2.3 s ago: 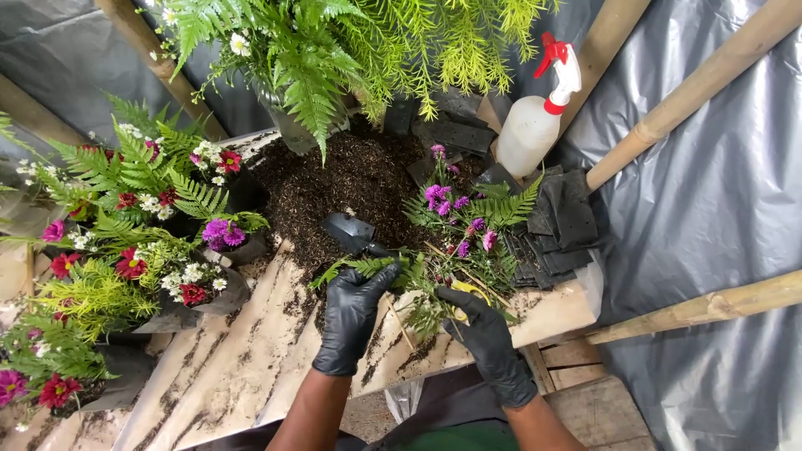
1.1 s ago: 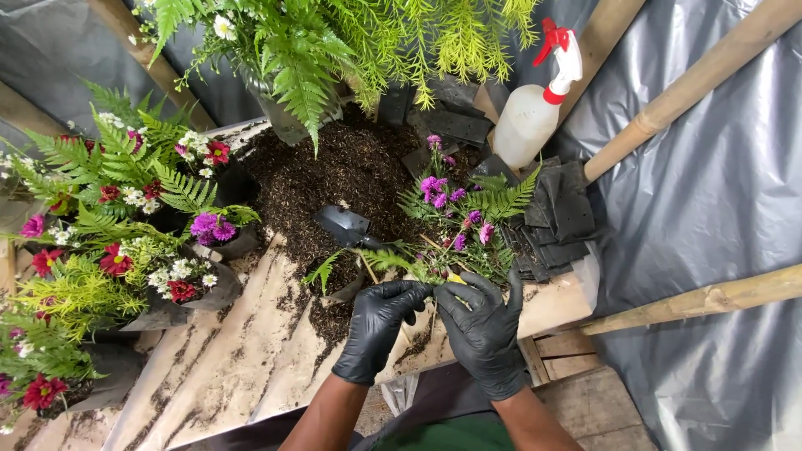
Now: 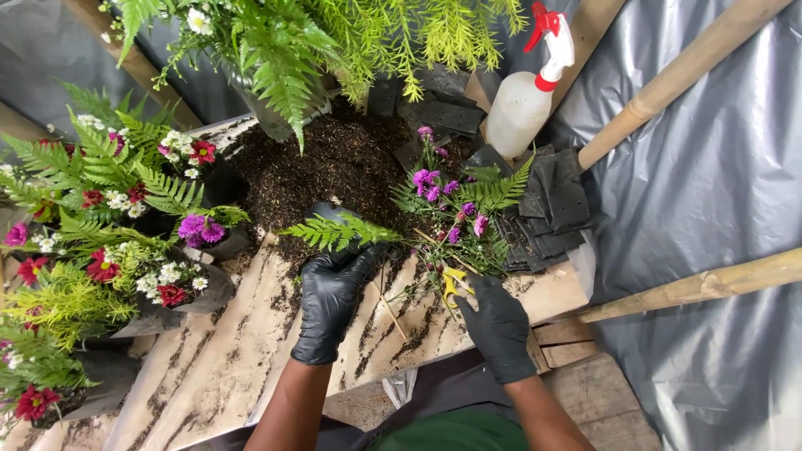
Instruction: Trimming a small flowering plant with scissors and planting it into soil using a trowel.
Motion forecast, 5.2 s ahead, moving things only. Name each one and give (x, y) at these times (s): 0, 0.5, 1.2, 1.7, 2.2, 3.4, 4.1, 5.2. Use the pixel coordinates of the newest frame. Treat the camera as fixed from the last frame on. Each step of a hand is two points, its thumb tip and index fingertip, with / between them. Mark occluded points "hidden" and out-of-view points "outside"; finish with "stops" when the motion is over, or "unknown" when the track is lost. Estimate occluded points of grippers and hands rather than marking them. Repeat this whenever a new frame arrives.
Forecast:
yellow-handled scissors: (451, 283) (457, 283) (461, 294) (477, 299) (484, 323) (436, 307) stops
green fern frond: (338, 232) (339, 239) (337, 237) (341, 238) (353, 236) (379, 251) stops
left hand: (395, 247)/(383, 241) (356, 274)/(364, 253) (366, 274)/(364, 260) (377, 253)/(378, 250) (390, 248)/(379, 241) (385, 281)/(399, 252) (373, 262)/(389, 244) (405, 265)/(399, 249)
right hand: (454, 297)/(468, 273) (461, 297)/(467, 266) (462, 308)/(468, 289) (480, 314)/(483, 288) (484, 333)/(472, 322) (434, 318)/(417, 318) (434, 321)/(422, 323) (432, 331)/(421, 314)

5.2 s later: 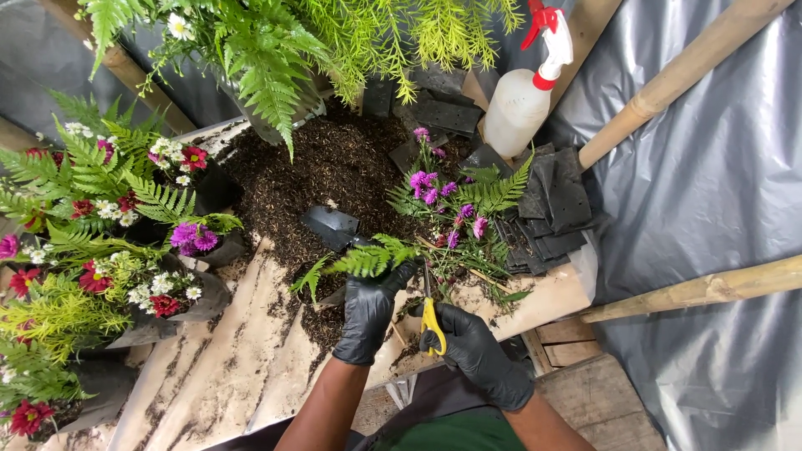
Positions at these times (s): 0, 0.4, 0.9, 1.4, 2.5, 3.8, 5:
yellow-handled scissors: (430, 314) (438, 325) (441, 298) (435, 306) hidden (452, 293) (452, 293)
green fern frond: (376, 258) (361, 244) (393, 276) (394, 301) (397, 266) (329, 247) (335, 265)
left hand: (401, 267)/(396, 249) (396, 263)/(393, 255) (402, 289)/(398, 305) (388, 310)/(388, 316) (377, 304)/(376, 298) (309, 262)/(302, 253) (314, 267)/(306, 254)
right hand: (427, 336)/(417, 318) (429, 349)/(424, 314) (440, 318)/(449, 267) (450, 289)/(449, 280) (394, 290)/(406, 264) (329, 254)/(326, 247) (335, 263)/(328, 245)

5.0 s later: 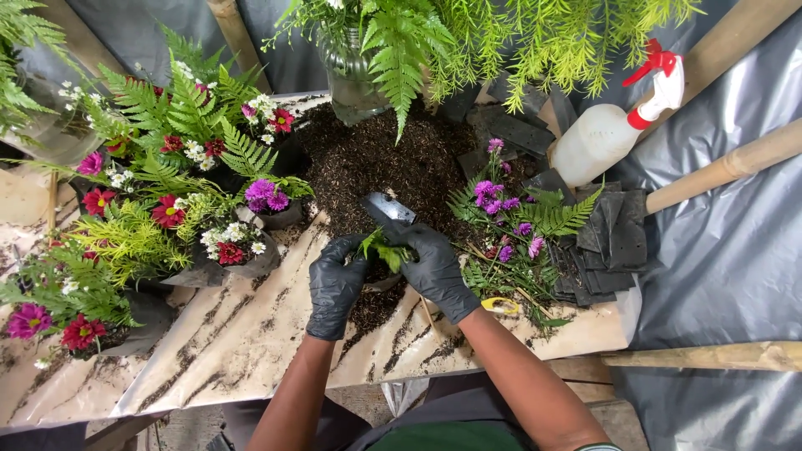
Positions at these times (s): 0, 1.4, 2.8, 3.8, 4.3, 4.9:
green fern frond: (390, 253) (434, 237) (416, 226) (389, 239) (392, 237) (393, 233)
left hand: (370, 251)/(364, 236) (407, 276)/(398, 267) (379, 261)/(371, 260) (367, 244)/(358, 234) (365, 245)/(354, 234) (372, 246)/(361, 234)
right hand: (389, 251)/(388, 232) (421, 255)/(432, 243) (399, 249)/(406, 241) (381, 248)/(398, 238) (379, 243)/(395, 237) (384, 260)/(401, 240)

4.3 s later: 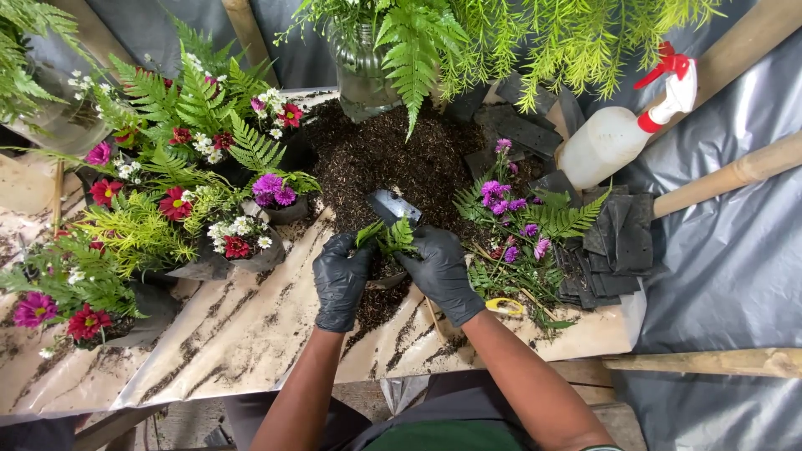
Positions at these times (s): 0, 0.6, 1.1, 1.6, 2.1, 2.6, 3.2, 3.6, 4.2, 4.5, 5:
small fern cutting: (481, 276) (481, 276) (481, 276) (481, 276) (481, 276) (496, 279) (458, 352) (442, 350) (411, 349) stops
left hand: (371, 244)/(361, 233) (379, 245)/(368, 233) (367, 289)/(349, 260) (381, 304)/(354, 259) (373, 280)/(349, 239) (429, 323)/(424, 305) (464, 314)/(464, 305) (454, 310)/(455, 305) (420, 308)/(418, 301) stops
right hand: (386, 243)/(402, 237) (391, 260)/(407, 240) (434, 310)/(437, 288) (470, 337)/(468, 317) (505, 294)/(505, 278) (537, 288)/(536, 276) (483, 305)/(513, 266) (475, 318)/(487, 290) (480, 333)/(493, 302) (486, 339)/(498, 294) (498, 332)/(505, 299)

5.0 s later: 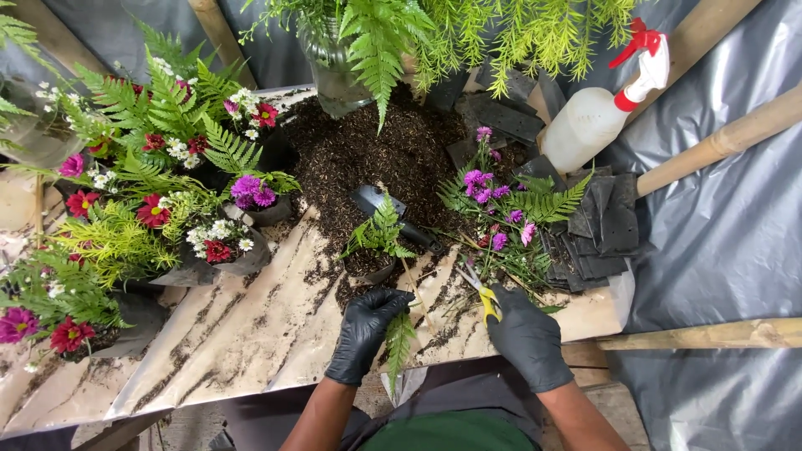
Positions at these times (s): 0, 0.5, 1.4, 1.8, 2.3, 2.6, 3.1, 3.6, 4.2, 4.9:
yellow-handled scissors: (485, 296) (493, 294) (476, 314) (451, 313) (448, 313) (449, 319) (447, 317) (449, 321) (457, 295) (469, 294)
small fern cutting: (400, 341) (402, 343) (401, 329) (398, 335) (395, 346) (401, 348) (400, 349) (400, 352) (398, 319) (430, 301)
left hand: (407, 302)/(407, 291) (410, 302)/(412, 294) (409, 287)/(410, 275) (417, 284)/(420, 278) (421, 293)/(425, 285) (423, 295)/(430, 286) (426, 297)/(430, 289) (425, 301)/(430, 294) (397, 287)/(400, 277) (404, 304)/(406, 298)
right hand: (487, 319)/(493, 285) (494, 314)/(495, 290) (474, 337)/(472, 295) (457, 343)/(446, 305) (450, 339)/(442, 303) (450, 347)/(442, 309) (449, 345)/(441, 305) (450, 350)/(442, 313) (472, 313)/(465, 287) (421, 349)/(415, 326)

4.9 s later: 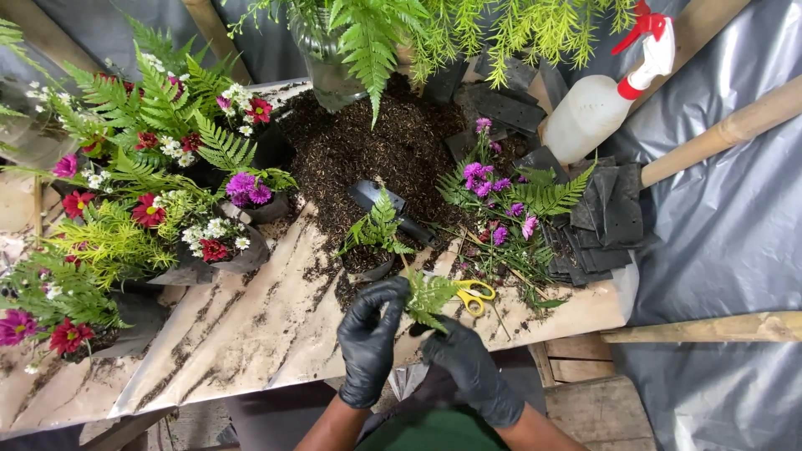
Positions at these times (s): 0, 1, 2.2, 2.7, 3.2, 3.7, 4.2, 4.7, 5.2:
small fern cutting: (429, 298) (404, 232) (427, 224) (431, 210) (396, 209) (379, 223) (380, 223) (392, 209) (382, 224)
left hand: (403, 302)/(404, 295) (362, 238)/(348, 210) (355, 212)/(368, 204) (349, 214)/(359, 208) (345, 212)/(359, 202) (338, 206)/(360, 192) (337, 204)/(362, 188) (338, 206)/(365, 191) (321, 207)/(350, 192)
right hand: (421, 345)/(416, 322) (401, 234)/(406, 218) (412, 239)/(410, 232) (422, 226)/(422, 211) (384, 227)/(385, 208) (364, 229)/(364, 208) (375, 233)/(376, 211) (374, 233)/(386, 232) (385, 229)/(383, 207)

